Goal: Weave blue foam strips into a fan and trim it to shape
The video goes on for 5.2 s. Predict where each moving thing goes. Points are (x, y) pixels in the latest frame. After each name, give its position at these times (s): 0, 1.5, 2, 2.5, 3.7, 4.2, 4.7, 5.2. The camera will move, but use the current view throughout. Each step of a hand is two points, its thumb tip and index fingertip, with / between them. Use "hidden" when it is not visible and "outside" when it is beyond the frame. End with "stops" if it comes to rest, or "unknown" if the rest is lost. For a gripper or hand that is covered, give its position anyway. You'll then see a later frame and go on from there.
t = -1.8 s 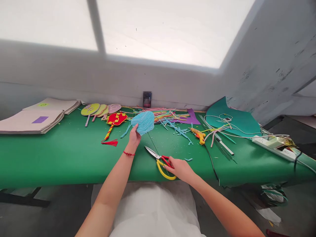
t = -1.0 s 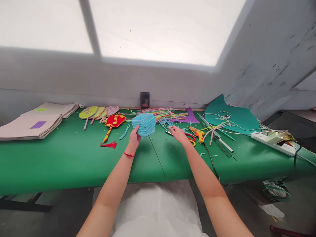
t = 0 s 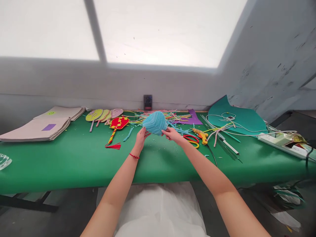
blue woven fan with wire stem: (155, 122) (164, 124) (158, 128) (163, 135) (147, 135) (158, 139) (150, 147) (142, 153)
left hand: (145, 127)/(148, 127) (136, 127)/(142, 124) (135, 127)/(142, 124) (134, 127)/(141, 124) (131, 128)/(138, 125) (132, 128)/(138, 125) unknown
right hand: (160, 131)/(161, 134) (174, 123)/(178, 125) (172, 122)/(175, 125) (174, 130)/(177, 130) (162, 129)/(166, 130) (171, 132)/(175, 132) (163, 140)/(168, 140) (157, 138)/(161, 137)

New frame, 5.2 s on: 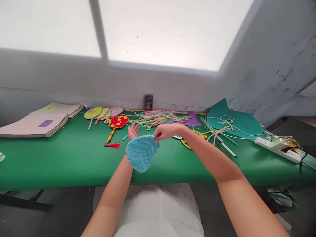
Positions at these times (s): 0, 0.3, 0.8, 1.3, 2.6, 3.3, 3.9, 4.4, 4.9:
blue woven fan with wire stem: (142, 152) (157, 115) (153, 126) (149, 122) (151, 117) (142, 123) (154, 133) (156, 126) (154, 127)
left hand: (129, 126)/(136, 123) (129, 127)/(136, 124) (144, 126)/(150, 125) (145, 128)/(144, 125) (140, 124)/(148, 124) (138, 125)/(138, 121) (152, 134)/(151, 131) (143, 127)/(148, 127) (146, 129)/(148, 126)
right hand: (157, 138)/(162, 137) (166, 118)/(168, 118) (164, 133)/(161, 128) (165, 134)/(163, 136) (165, 129)/(163, 132) (159, 138)/(158, 140) (174, 138)/(173, 141) stops

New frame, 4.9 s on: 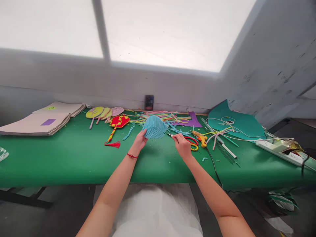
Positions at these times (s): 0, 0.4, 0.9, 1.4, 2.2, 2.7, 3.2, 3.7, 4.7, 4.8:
blue woven fan with wire stem: (155, 127) (151, 127) (148, 125) (152, 127) (148, 129) stops
right hand: (173, 137)/(173, 139) (169, 135)/(169, 138) (180, 123)/(180, 131) (168, 136)/(166, 141) (163, 141)/(160, 141) (160, 140)/(159, 145) (164, 139)/(161, 141) (167, 138)/(163, 139) (160, 140)/(161, 145) (159, 140)/(161, 145)

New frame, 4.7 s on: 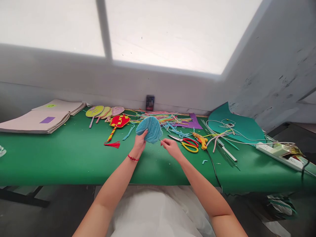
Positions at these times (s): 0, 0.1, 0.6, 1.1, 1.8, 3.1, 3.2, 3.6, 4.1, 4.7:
blue woven fan with wire stem: (149, 130) (149, 129) (149, 129) (144, 127) (151, 129) (156, 131) (156, 131) (156, 131) (153, 129) (149, 126)
left hand: (149, 129)/(146, 126) (149, 129)/(145, 126) (148, 129)/(145, 127) (144, 127)/(140, 125) (150, 131)/(147, 128) (155, 134)/(153, 130) (155, 134)/(153, 130) (154, 134)/(152, 131) (151, 131)/(149, 128) (146, 129)/(144, 126)
right hand: (160, 141)/(162, 147) (160, 141)/(161, 146) (164, 139)/(163, 142) (158, 136)/(157, 138) (166, 134)/(165, 132) (165, 128)/(164, 128) (165, 127)/(164, 128) (166, 128)/(166, 129) (184, 125)/(183, 127) (173, 129)/(169, 132)

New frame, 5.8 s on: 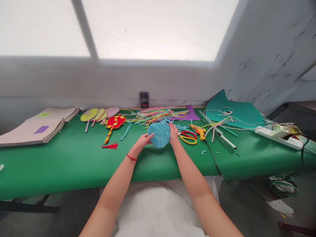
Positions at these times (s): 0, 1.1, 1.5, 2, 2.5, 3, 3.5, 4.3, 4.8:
blue woven fan with wire stem: (159, 134) (157, 146) (156, 147) (156, 147) (156, 147) (156, 148) (156, 135) (151, 131) (151, 131)
left hand: (154, 134)/(156, 136) (165, 147)/(163, 138) (163, 146)/(161, 138) (163, 146)/(160, 138) (163, 146)/(160, 137) (163, 145)/(161, 136) (146, 127)/(150, 129) (151, 133)/(148, 132) (151, 133)/(148, 131)

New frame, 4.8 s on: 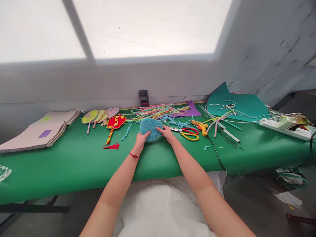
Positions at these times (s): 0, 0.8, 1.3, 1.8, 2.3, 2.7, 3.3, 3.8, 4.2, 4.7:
blue woven fan with wire stem: (151, 130) (156, 132) (155, 132) (156, 133) (156, 134) (156, 135) (156, 134) (155, 134) (152, 135) (152, 136)
right hand: (156, 128)/(157, 130) (162, 123)/(161, 120) (164, 121)/(160, 121) (165, 121)/(163, 124) (164, 121)/(163, 125) (166, 121)/(164, 127) (168, 121)/(166, 125) (170, 119)/(168, 123) (168, 120)/(167, 126) (167, 121)/(166, 127)

